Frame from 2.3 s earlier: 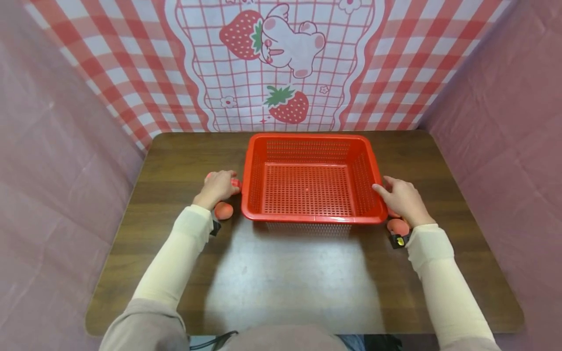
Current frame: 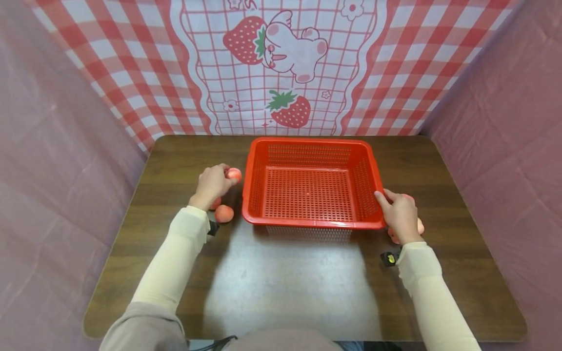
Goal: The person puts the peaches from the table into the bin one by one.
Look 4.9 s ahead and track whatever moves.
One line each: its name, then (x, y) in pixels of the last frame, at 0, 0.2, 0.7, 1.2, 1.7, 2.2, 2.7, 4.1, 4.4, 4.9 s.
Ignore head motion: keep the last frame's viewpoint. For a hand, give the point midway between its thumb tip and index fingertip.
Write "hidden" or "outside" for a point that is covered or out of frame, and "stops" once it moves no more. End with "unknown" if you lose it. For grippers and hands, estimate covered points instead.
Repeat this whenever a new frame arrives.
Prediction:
pink-orange peach: (234, 175) (231, 170) (236, 156) (251, 149) (265, 146) (273, 146) (280, 149) (284, 166) (284, 170) (282, 172)
left hand: (240, 173) (238, 168) (242, 155) (255, 146) (270, 145) (278, 145) (285, 149) (290, 167) (289, 169) (284, 170)

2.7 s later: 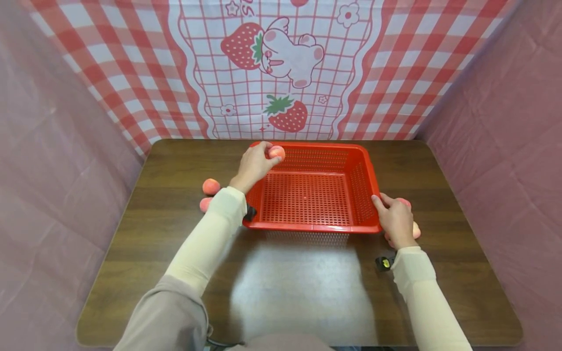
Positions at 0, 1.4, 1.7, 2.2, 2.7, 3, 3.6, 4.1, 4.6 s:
pink-orange peach: (277, 153) (280, 169) (280, 173) (277, 175) (278, 175) (279, 175) (282, 177) (276, 178) (276, 178)
left hand: (283, 153) (287, 171) (286, 173) (282, 174) (282, 174) (285, 173) (288, 170) (292, 169) (290, 155)

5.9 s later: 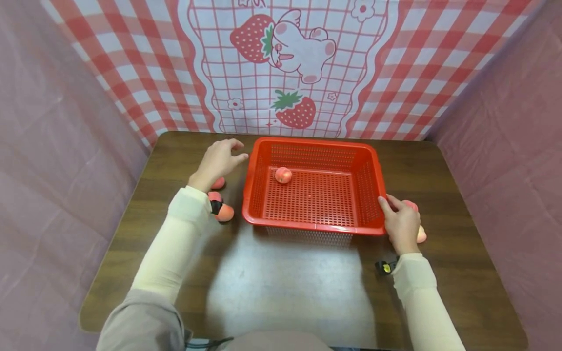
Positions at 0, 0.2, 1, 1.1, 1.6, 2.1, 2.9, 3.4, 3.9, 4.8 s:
pink-orange peach: (218, 182) (218, 182) (218, 182) (218, 182) (217, 180) (218, 180) (218, 180) (219, 175) (221, 170) (224, 160)
left hand: (252, 152) (246, 155) (223, 173) (222, 175) (222, 179) (222, 176) (224, 179) (225, 173) (226, 167) (231, 158)

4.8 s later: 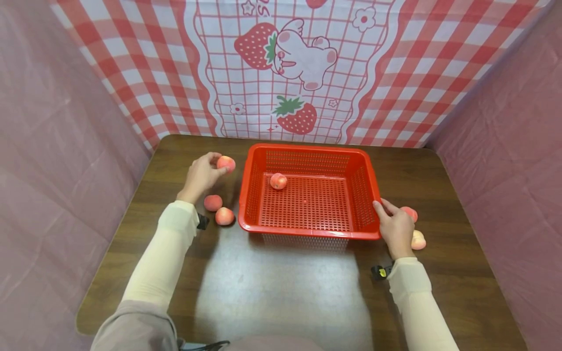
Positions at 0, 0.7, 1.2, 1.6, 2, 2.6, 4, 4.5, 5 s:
pink-orange peach: (226, 164) (232, 156) (240, 150) (251, 144) (262, 140) (277, 143) (292, 161) (293, 165) (294, 171)
left hand: (232, 162) (239, 155) (245, 149) (257, 142) (267, 138) (282, 142) (298, 159) (298, 162) (301, 170)

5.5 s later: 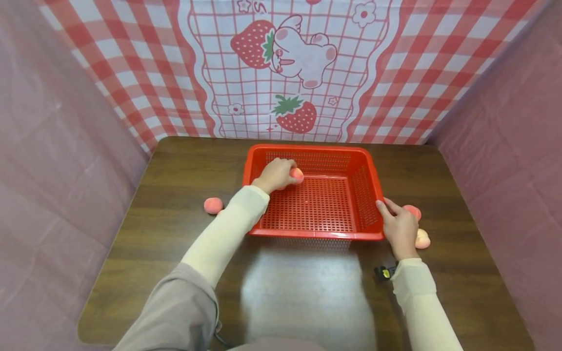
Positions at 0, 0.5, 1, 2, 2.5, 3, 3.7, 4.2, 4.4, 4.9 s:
left hand: (303, 173) (310, 175) (308, 177) (299, 158) (292, 150) (278, 146) (251, 150) (242, 162) (237, 169) (227, 184)

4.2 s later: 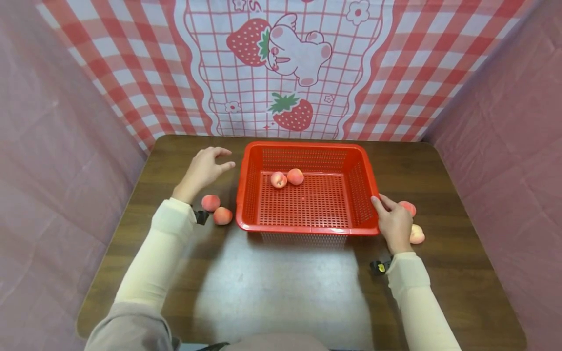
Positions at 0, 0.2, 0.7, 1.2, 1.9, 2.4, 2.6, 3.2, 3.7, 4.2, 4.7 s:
pink peach: (211, 202) (211, 202) (211, 202) (211, 202) (211, 201) (212, 200) (212, 200) (212, 199) (212, 200) (211, 196) (210, 187)
left hand: (239, 159) (234, 166) (224, 181) (219, 195) (217, 198) (218, 197) (218, 196) (218, 196) (218, 196) (217, 194) (216, 185)

